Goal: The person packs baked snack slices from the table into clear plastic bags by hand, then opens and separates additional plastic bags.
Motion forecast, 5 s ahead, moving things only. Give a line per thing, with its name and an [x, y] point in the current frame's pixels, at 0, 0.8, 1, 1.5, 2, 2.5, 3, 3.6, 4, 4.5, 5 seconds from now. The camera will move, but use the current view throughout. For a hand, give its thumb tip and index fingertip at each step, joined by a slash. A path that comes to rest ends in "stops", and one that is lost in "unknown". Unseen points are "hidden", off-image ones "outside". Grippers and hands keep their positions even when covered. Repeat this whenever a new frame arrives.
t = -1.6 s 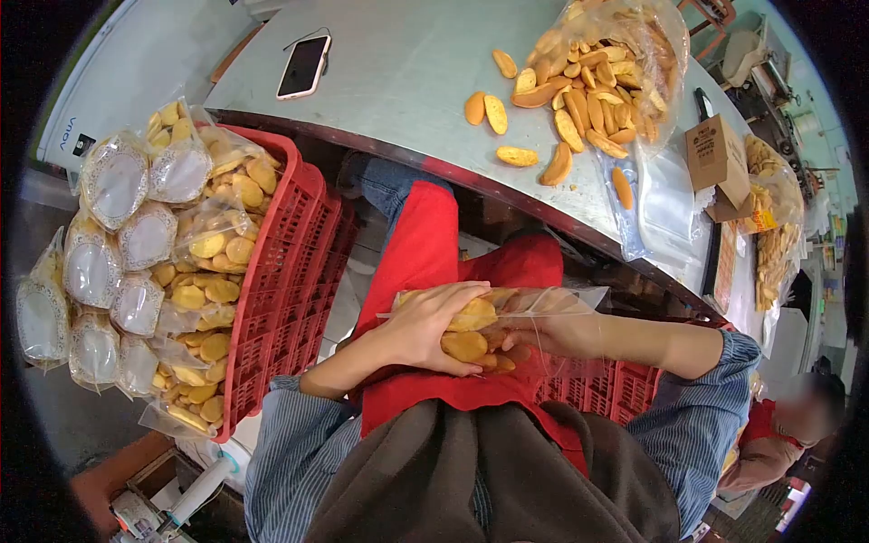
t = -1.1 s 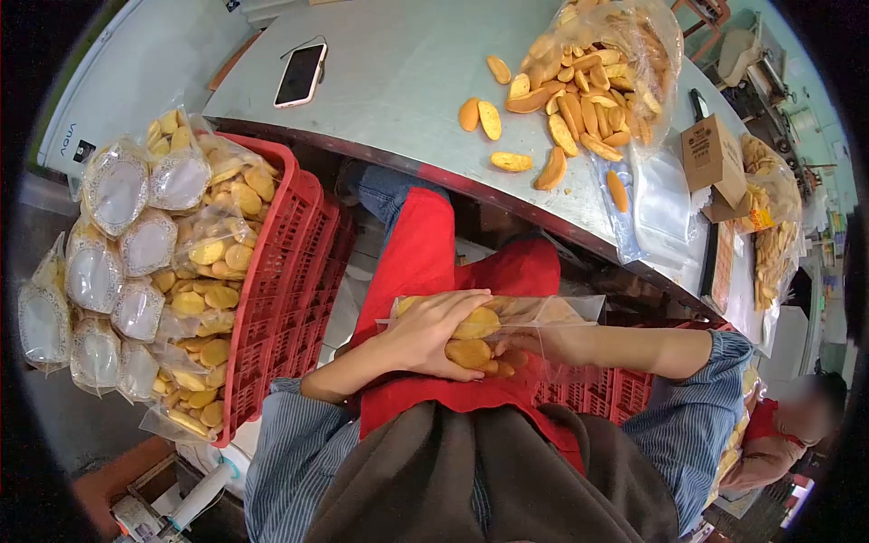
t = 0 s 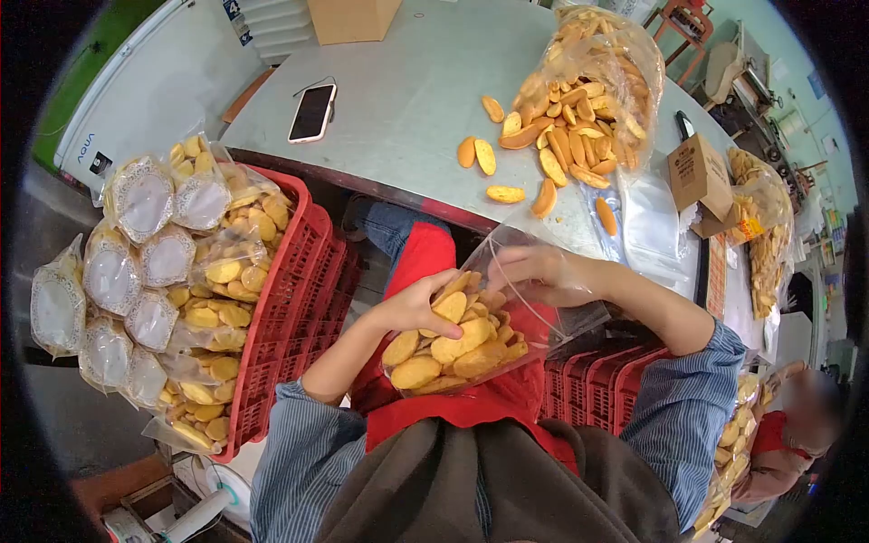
clear bag filled with snack slices: [462, 333] [466, 278] [428, 242] [428, 240] [459, 264] [472, 250] [555, 318] [537, 314] [547, 309] [559, 326] [565, 343]
yellow baked snack slice: hidden hidden hidden [569, 114] [508, 228] [488, 226] [563, 300] [535, 306] [544, 292] [567, 312] [588, 330]
left hand: [461, 339]/[479, 277] [455, 315]/[457, 251] [428, 272]/[402, 218] [420, 255]/[404, 211] [442, 277]/[449, 223] [445, 268]/[451, 213] [531, 348]/[542, 293] [525, 266]/[548, 252] [535, 299]/[537, 290] [539, 304]/[547, 293] [558, 320]/[551, 316]
right hand: [515, 305]/[500, 291] [502, 220]/[502, 216] [569, 103]/[567, 89] [584, 119]/[577, 114] [516, 224]/[488, 212] [545, 313]/[552, 289] [598, 290]/[583, 279] [578, 286]/[561, 286] [592, 284]/[575, 283] [598, 325]/[603, 321] [615, 340]/[613, 306]

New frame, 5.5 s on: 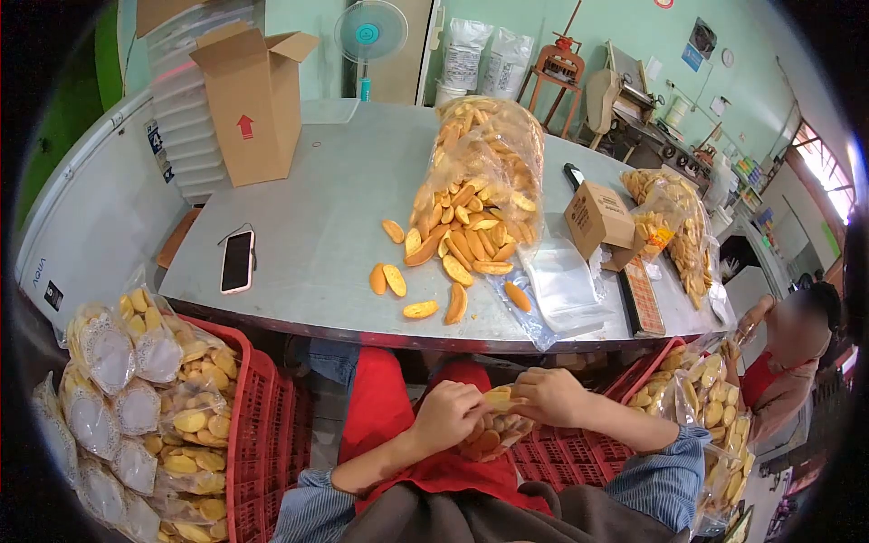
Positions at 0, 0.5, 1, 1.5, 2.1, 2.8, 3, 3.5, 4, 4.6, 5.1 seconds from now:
clear bag filled with snack slices: [494, 425] [485, 428] [481, 432] [465, 430] [471, 430] [457, 434] [455, 423] [459, 421] [462, 429] [465, 441] [461, 438]
yellow baked snack slice: [497, 396] [482, 396] hidden hidden hidden hidden [435, 411] [445, 408] [450, 417] hidden hidden
left hand: [487, 406]/[478, 406] [471, 411]/[466, 409] [461, 414]/[459, 411] [457, 409]/[459, 394] [466, 406]/[466, 398] [435, 425]/[430, 418] [392, 410]/[389, 404] [397, 402]/[394, 395] [429, 413]/[446, 394] [456, 445]/[456, 434] [431, 436]/[446, 415]
right hand: [516, 405]/[521, 399] [498, 409]/[501, 403] [487, 408]/[489, 399] [480, 396]/[483, 388] [501, 407]/[499, 397] [477, 421]/[485, 418] [482, 417]/[487, 412] [480, 411]/[495, 409] [472, 410]/[491, 413] [469, 432]/[484, 425] [472, 435]/[489, 430]

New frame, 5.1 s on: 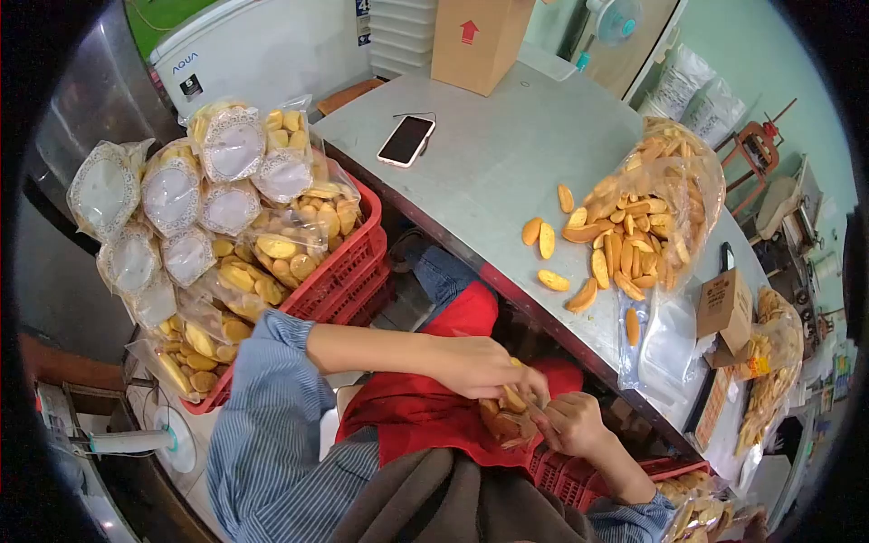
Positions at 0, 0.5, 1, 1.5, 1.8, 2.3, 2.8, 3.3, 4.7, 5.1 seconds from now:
clear bag filled with snack slices: [512, 414] [538, 404] [347, 156] [174, 122] stops
empty clear plastic bag: hidden hidden hidden hidden hidden [668, 345] [670, 344] [668, 345] [464, 302] [490, 313]
left hand: [502, 395]/[528, 386] [487, 366]/[509, 318] [262, 118]/[322, 119] [162, 78]/[152, 95] [162, 53]/[141, 68] [385, 410]/[375, 399] [426, 352]/[428, 329] [406, 354]/[408, 329] [476, 329]/[477, 312] [489, 335]/[487, 315]
right hand: [534, 419]/[551, 423] [591, 428]/[602, 436] [608, 314]/[609, 292] [576, 306]/[573, 297] [567, 321]/[563, 314] [643, 360]/[657, 355] [645, 363]/[653, 362] [650, 368]/[655, 366] [504, 327]/[494, 321] [495, 347]/[494, 343]

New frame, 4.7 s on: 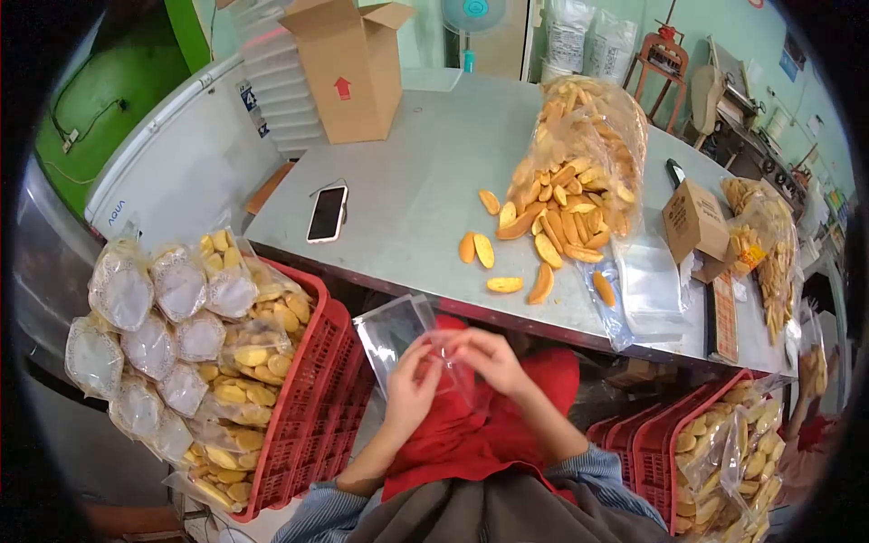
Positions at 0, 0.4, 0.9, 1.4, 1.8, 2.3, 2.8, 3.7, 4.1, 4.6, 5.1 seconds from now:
empty clear plastic bag: [411, 346] [440, 345] [424, 321] [406, 353] [389, 355] [390, 392] [424, 375] [411, 360] [372, 346] [393, 378] hidden
left hand: [438, 364]/[433, 348] [452, 364]/[444, 346] [439, 368]/[437, 363] [422, 364]/[414, 338] [436, 352]/[404, 323] [439, 365]/[433, 363] [411, 367]/[411, 364] [405, 360]/[396, 359] [345, 302]/[356, 315] [336, 314]/[314, 293] [351, 348]/[339, 330]
right hand: [458, 352]/[448, 351] [461, 373]/[459, 369] [457, 363]/[450, 344] [469, 316]/[484, 329] [458, 355]/[450, 345] [450, 373]/[447, 366] [446, 375]/[451, 372] [426, 377]/[424, 370] [463, 362]/[452, 324] [442, 390]/[440, 398] [470, 313]/[472, 310]

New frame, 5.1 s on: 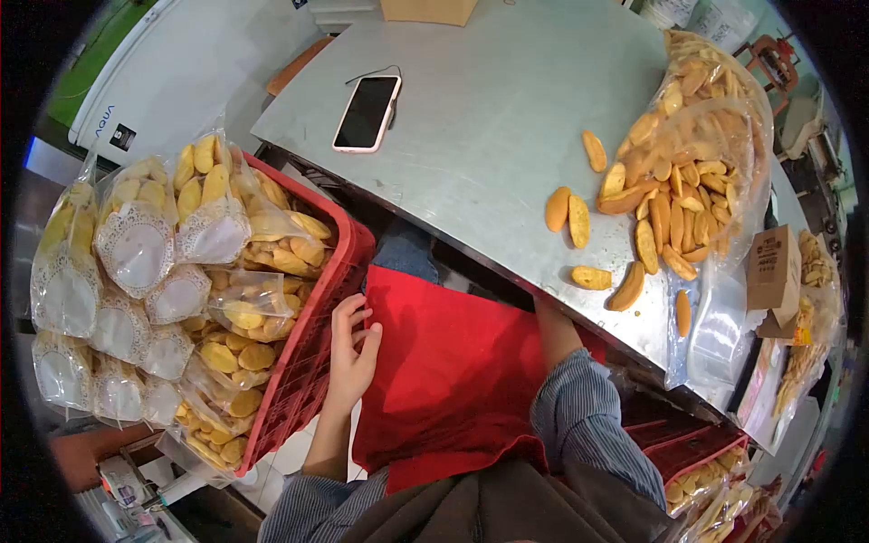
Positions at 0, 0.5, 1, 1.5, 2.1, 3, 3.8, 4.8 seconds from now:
empty clear plastic bag: hidden [733, 344] [725, 340] [786, 356] [479, 453] [495, 390] [416, 468] [412, 474]
left hand: [376, 328]/[362, 298] [421, 333]/[416, 306] [423, 372]/[423, 348] [410, 378]/[411, 358] [487, 418]/[481, 385] [492, 391]/[491, 396] [514, 439]/[514, 421] [505, 427]/[489, 419]
right hand: [522, 264]/[524, 260] [673, 358]/[680, 349] [701, 362]/[705, 364] [824, 380]/[824, 377] [558, 349]/[539, 343] [502, 397]/[512, 361] [515, 393]/[502, 375] [497, 418]/[503, 412]

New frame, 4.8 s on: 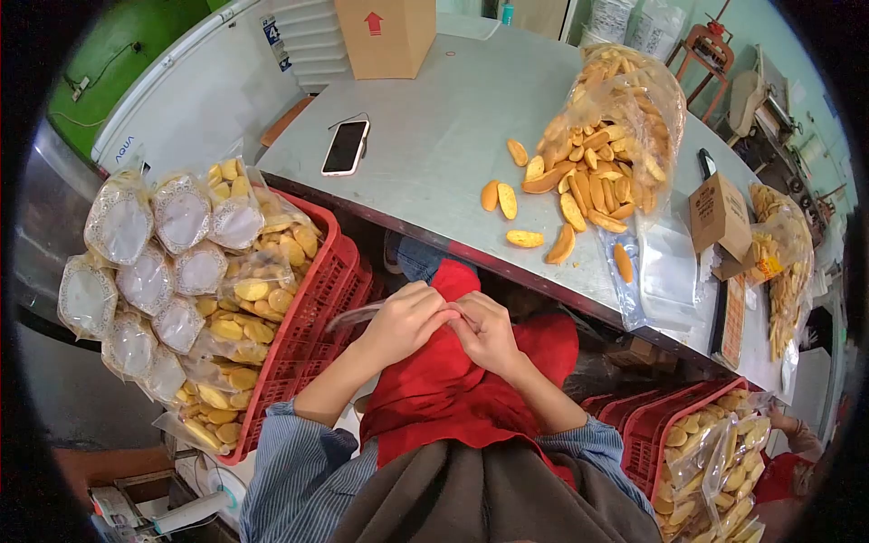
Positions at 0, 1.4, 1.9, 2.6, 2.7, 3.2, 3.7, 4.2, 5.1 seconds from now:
empty clear plastic bag: [373, 316] [402, 268] [410, 266] [401, 263] [400, 256] [274, 392] [276, 351] [409, 348] [520, 304]
left hand: [453, 317]/[439, 311] [445, 321]/[446, 308] [444, 323]/[445, 302] [438, 325]/[432, 330] [445, 335]/[430, 340] [336, 388]/[307, 362] [353, 427]/[357, 383] [360, 453]/[345, 433] [517, 290]/[529, 160]
right hand: [448, 319]/[451, 312] [454, 333]/[449, 314] [450, 335]/[452, 324] [448, 326]/[443, 297] [460, 317]/[455, 279] [343, 366]/[319, 355] [376, 405]/[366, 395] [510, 344]/[503, 345] [526, 302]/[522, 304]

